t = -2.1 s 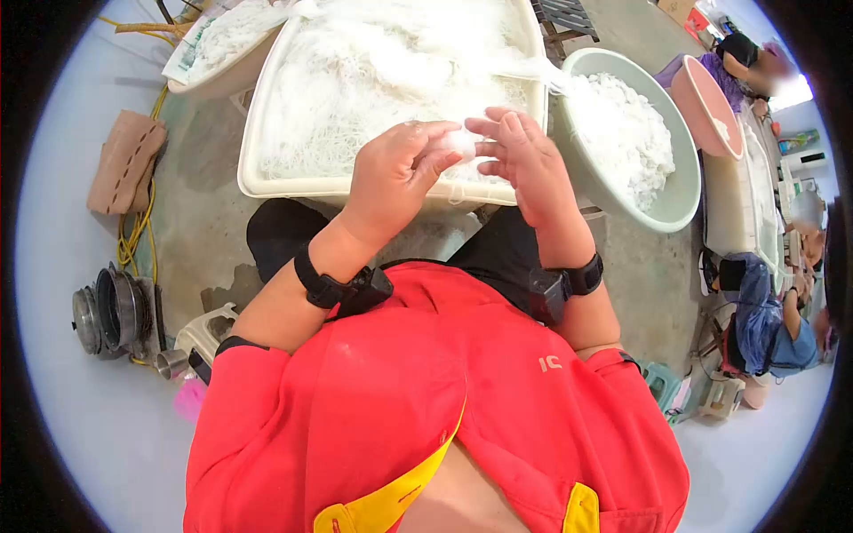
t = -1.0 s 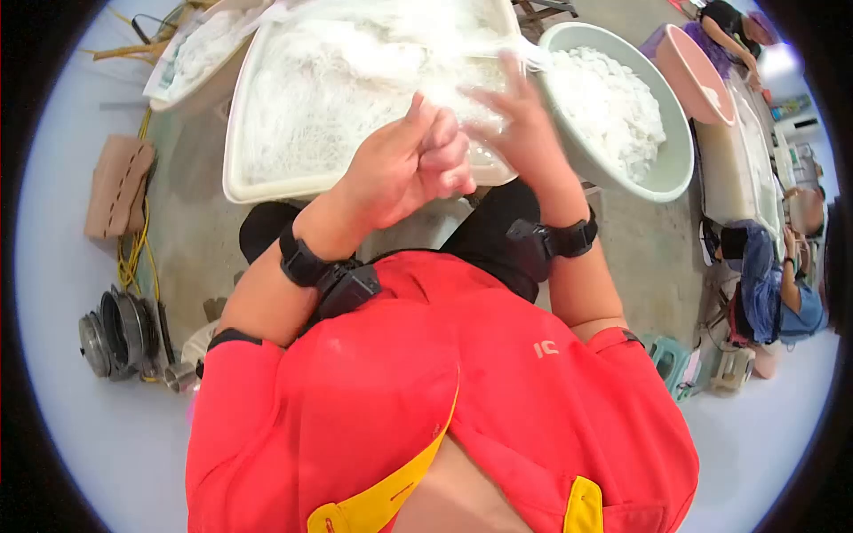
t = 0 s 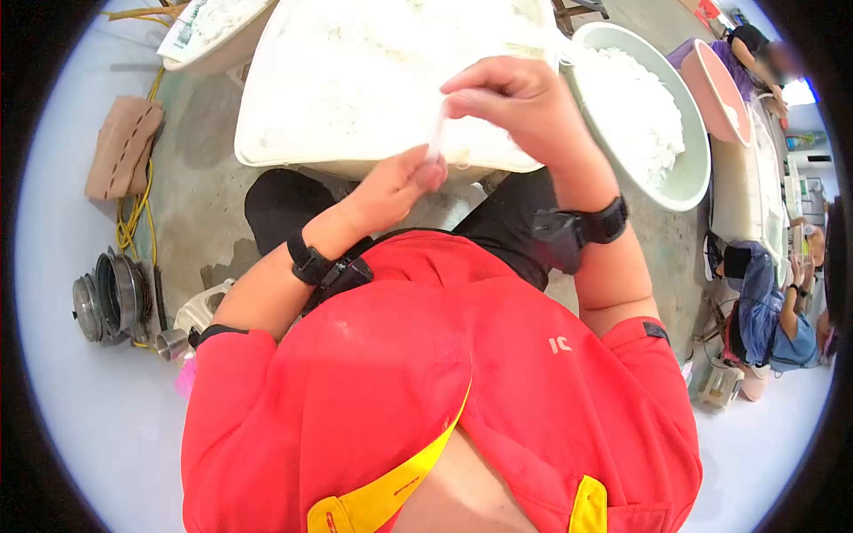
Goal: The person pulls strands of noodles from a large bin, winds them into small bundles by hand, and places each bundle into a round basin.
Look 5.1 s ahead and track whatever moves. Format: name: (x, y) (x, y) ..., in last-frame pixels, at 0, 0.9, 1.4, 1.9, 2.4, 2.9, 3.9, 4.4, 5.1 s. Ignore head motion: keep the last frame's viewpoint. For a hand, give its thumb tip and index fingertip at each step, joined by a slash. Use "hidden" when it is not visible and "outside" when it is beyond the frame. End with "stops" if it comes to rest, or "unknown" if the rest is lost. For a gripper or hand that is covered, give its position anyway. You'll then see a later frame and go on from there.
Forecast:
bunch of white noodle strands: (437, 133) (397, 151) (417, 142) (443, 132) (447, 45) (303, 22) (441, 34) outside hidden
left hand: (437, 169)/(443, 175) (376, 108)/(387, 121) (382, 106)/(390, 122) (436, 102)/(459, 116) (398, 1)/(403, 27) unknown
right hand: (457, 101)/(449, 96) (466, 148)/(478, 146) outside/(593, 3) (463, 134)/(455, 128) (458, 80)/(440, 95) (481, 84)/(482, 90) (445, 82)/(450, 88) outside (504, 67)/(500, 55)

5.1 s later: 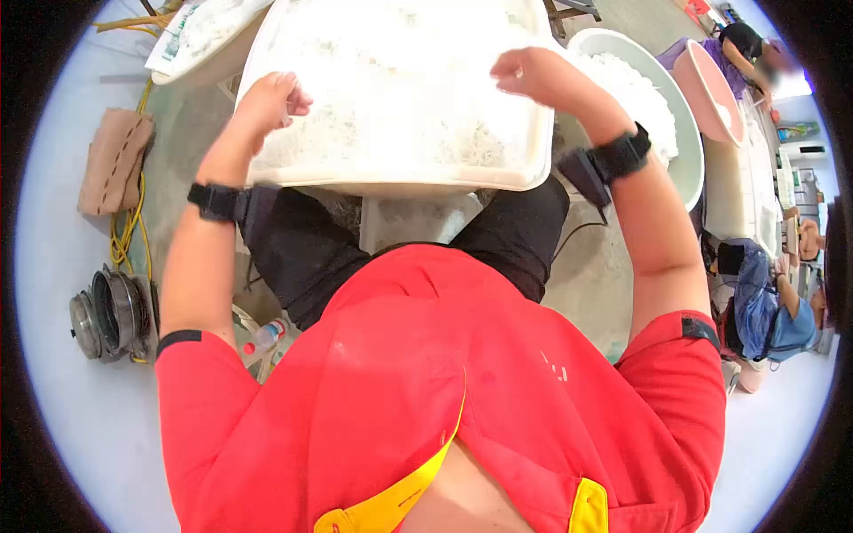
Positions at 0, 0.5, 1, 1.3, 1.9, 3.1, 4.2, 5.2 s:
left hand: (294, 74)/(300, 92) (288, 116)/(299, 128) (286, 118)/(296, 130) (285, 120)/(295, 131) (283, 120)/(295, 131) (280, 120)/(293, 132) (318, 122)/(331, 132) (398, 106)/(429, 121)
right hand: (502, 85)/(497, 71) (497, 154)/(496, 145) outside (492, 66)/(493, 64) (473, 212)/(479, 199) unknown

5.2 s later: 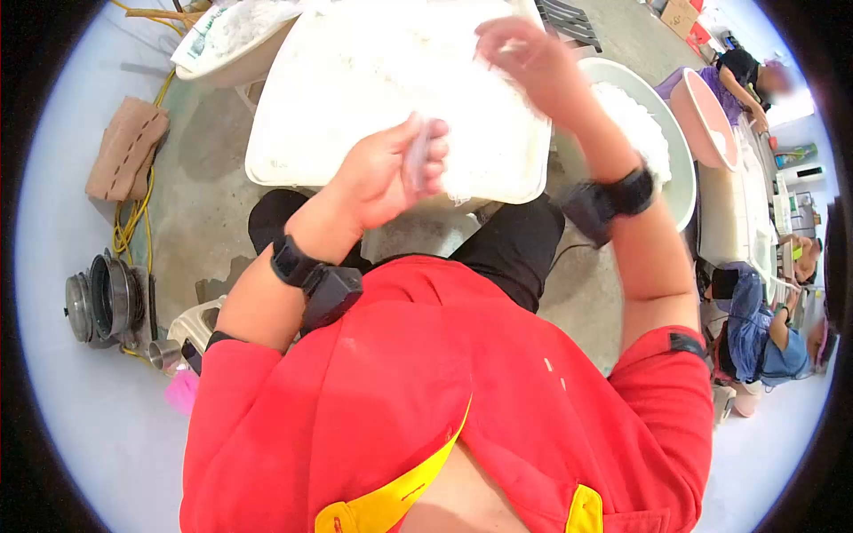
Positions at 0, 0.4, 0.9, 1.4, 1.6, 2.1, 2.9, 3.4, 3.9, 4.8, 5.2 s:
bunch of white noodle strands: (418, 153) (460, 145) (357, 43) (583, 24) (572, 70) (468, 156) (498, 143) (505, 135) hidden hidden hidden
small white noodle bundle: hidden hidden hidden hidden hidden hidden hidden hidden hidden (497, 137) (513, 144)
left hand: (413, 113)/(439, 128) (454, 126)/(453, 150) unknown
right hand: (488, 53)/(485, 50) (462, 146)/(450, 127) (445, 108)/(439, 114) unknown

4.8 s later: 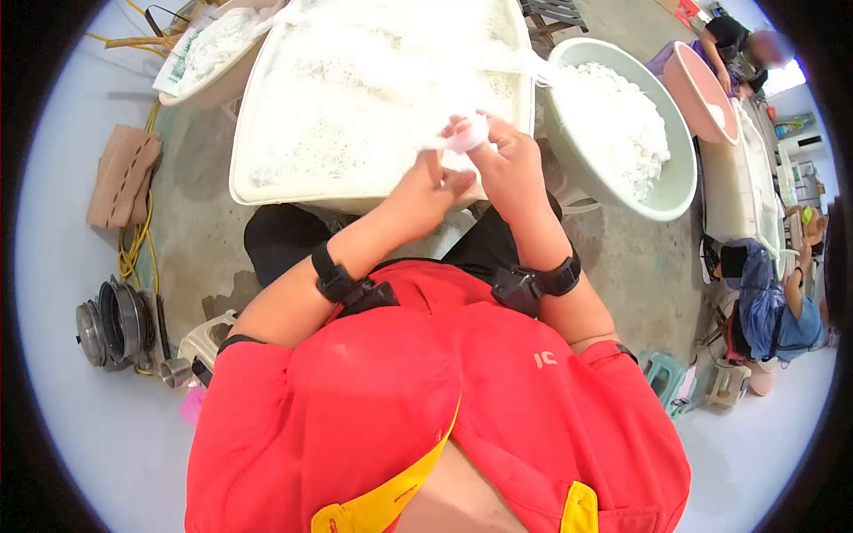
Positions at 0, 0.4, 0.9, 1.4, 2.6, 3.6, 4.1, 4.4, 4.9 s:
small white noodle bundle: (465, 135) (481, 141) (482, 141) hidden hidden hidden hidden hidden hidden
short white noodle strands: hidden hidden hidden hidden hidden (457, 190) (423, 167) (423, 171) (472, 153)
left hand: (467, 171)/(467, 160) (447, 151)/(444, 175) (467, 169)/(472, 150) (427, 160)/(421, 178) (466, 163)/(465, 188) (450, 174)/(443, 191) (353, 81)/(368, 112) (423, 167)/(433, 164) (402, 468)/(488, 405)
right hand: (462, 135)/(459, 126) (471, 131)/(454, 134) (502, 108)/(489, 112) (582, 102)/(573, 106) (477, 119)/(454, 114) (540, 103)/(532, 111) (442, 163)/(428, 146) (443, 127)/(433, 119) (493, 131)/(488, 126)

